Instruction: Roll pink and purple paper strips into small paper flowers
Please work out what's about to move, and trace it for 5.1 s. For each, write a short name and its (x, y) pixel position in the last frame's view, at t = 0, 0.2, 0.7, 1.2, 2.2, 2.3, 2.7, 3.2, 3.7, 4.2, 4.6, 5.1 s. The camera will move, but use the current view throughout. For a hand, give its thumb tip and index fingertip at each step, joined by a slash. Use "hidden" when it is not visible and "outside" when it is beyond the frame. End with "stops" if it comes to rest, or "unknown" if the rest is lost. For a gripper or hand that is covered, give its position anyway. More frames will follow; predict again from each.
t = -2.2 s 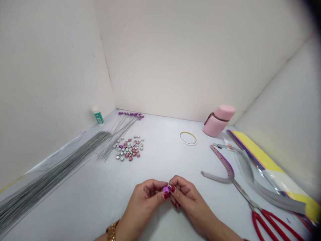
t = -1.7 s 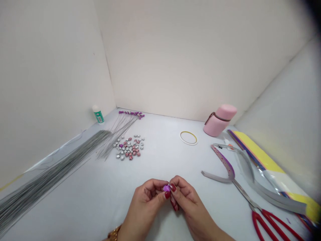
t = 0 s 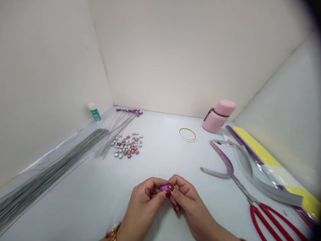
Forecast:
small shiny purple folded paper piece: (165, 188) (165, 187) (166, 188) (168, 195) (163, 185) (162, 183) (161, 181) (163, 181) (163, 181) (163, 181) (163, 182) (163, 186)
red-handled scissors: (254, 202) (254, 202) (254, 202) (254, 202) (291, 231) (297, 235) (192, 192) (181, 196) (180, 196) (179, 196) (179, 198) (180, 200)
left hand: (169, 189)/(172, 188) (170, 188)/(171, 189) (167, 186)/(167, 184) (169, 193)/(170, 194) (164, 185)/(165, 184) (164, 184)/(165, 183) (162, 182)/(164, 182) (164, 180)/(164, 182) (164, 183)/(165, 183) (165, 182)/(166, 183) stops
right hand: (169, 184)/(171, 193) (169, 184)/(170, 194) (174, 178)/(173, 186) (169, 190)/(165, 195) unknown

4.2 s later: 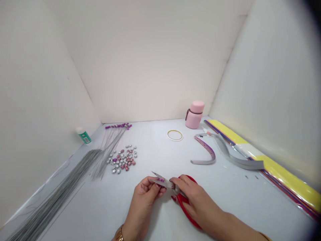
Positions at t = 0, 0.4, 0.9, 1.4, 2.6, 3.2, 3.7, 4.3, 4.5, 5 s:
small shiny purple folded paper piece: (161, 181) (161, 181) (161, 185) (165, 186) (166, 186) (169, 189) (168, 191) (169, 193) (169, 196) (167, 195)
red-handled scissors: (177, 189) (177, 191) (178, 191) (227, 165) (240, 180) stops
left hand: (162, 181)/(164, 182) (163, 181)/(164, 182) (163, 182)/(165, 183) (167, 185)/(166, 185) (167, 185)/(171, 185) (167, 193)/(172, 190) (167, 195)/(172, 194) (169, 196)/(172, 194) (167, 199)/(170, 198) (166, 201)/(169, 205)
right hand: (179, 196)/(171, 189) (178, 195)/(171, 190) (179, 196)/(172, 192) (226, 169)/(223, 162) (168, 182)/(170, 194) (170, 184)/(173, 198) (170, 192)/(172, 204) (170, 193)/(171, 205) (171, 197)/(172, 207) (172, 199)/(172, 209)

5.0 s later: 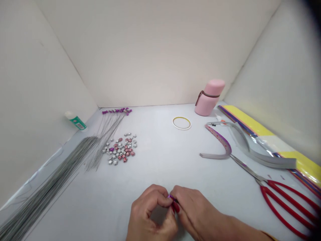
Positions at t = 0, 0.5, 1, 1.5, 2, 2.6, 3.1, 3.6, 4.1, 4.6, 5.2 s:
small shiny purple folded paper piece: (170, 197) (172, 193) (172, 194) (171, 192) (172, 197) (171, 194) (172, 194) (171, 195) (171, 194) (169, 193) (169, 190)
left hand: (169, 205)/(173, 213) (168, 201)/(175, 198) (168, 201)/(177, 192) (167, 201)/(177, 187) (167, 203)/(176, 195) (167, 199)/(171, 204) (166, 199)/(169, 207) (163, 199)/(166, 208) (162, 197)/(166, 207) (163, 197)/(167, 207) (164, 194)/(168, 203)
right hand: (176, 202)/(175, 213) (177, 197)/(171, 203) (173, 189)/(178, 212) (175, 195)/(173, 202) (177, 199)/(173, 208) (176, 199)/(173, 205) (179, 197)/(177, 207) (181, 198)/(178, 209) (177, 197)/(176, 208) (176, 197)/(167, 195) (172, 188)/(172, 191)

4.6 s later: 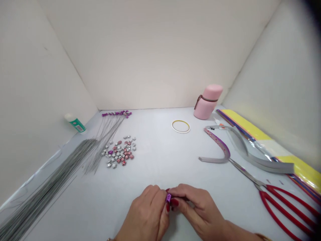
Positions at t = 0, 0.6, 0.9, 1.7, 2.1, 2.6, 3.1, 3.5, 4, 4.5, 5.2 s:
small shiny purple folded paper piece: (169, 197) (168, 194) (168, 196) (168, 193) (167, 193) (168, 192) (167, 192) (167, 194) (169, 196) (167, 194) (167, 189)
left hand: (162, 202)/(166, 213) (163, 199)/(167, 208) (164, 200)/(166, 209) (162, 197)/(167, 206) (162, 196)/(166, 205) (163, 196)/(168, 201) (164, 199)/(168, 204) (163, 198)/(165, 207) (163, 199)/(166, 211) (164, 198)/(167, 206) (164, 197)/(170, 190)
right hand: (175, 202)/(166, 200) (171, 192)/(171, 196) (173, 199)/(171, 201) (175, 198)/(164, 195) (175, 193)/(162, 185) (174, 192)/(163, 189) (172, 194)/(164, 191) (174, 197)/(166, 198) (177, 201)/(168, 200) (174, 196)/(162, 193) (173, 191)/(165, 191)

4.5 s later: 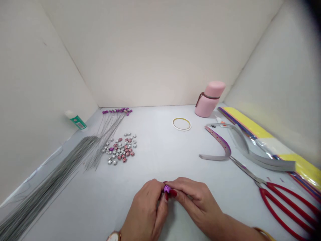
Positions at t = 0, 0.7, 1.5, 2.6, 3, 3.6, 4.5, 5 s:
left hand: (165, 194)/(167, 201) (164, 193)/(170, 186) (163, 190)/(164, 197) (161, 191)/(165, 197) (166, 194)/(171, 191) (168, 193)/(169, 196) (163, 194)/(166, 199) (165, 193)/(170, 197)
right hand: (174, 192)/(162, 188) (173, 187)/(165, 187) (173, 191)/(164, 189) (174, 189)/(162, 181) (171, 186)/(165, 185) (171, 190)/(165, 194) (175, 193)/(164, 190) (174, 191)/(161, 182)

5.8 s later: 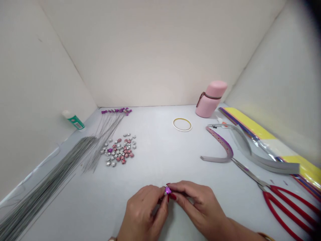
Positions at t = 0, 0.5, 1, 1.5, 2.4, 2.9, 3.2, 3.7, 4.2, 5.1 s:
left hand: (165, 198)/(170, 196) (163, 198)/(167, 207) (164, 197)/(170, 197) (164, 194)/(169, 194) (165, 196)/(173, 192) (165, 198)/(172, 197) (165, 199)/(171, 195) (162, 198)/(172, 190) (162, 196)/(169, 199) (164, 195)/(171, 193)
right hand: (176, 196)/(165, 191) (177, 199)/(163, 196) (171, 190)/(167, 198) (170, 189)/(168, 197) (172, 195)/(164, 193) (173, 196)/(161, 193) (173, 197)/(161, 195) unknown

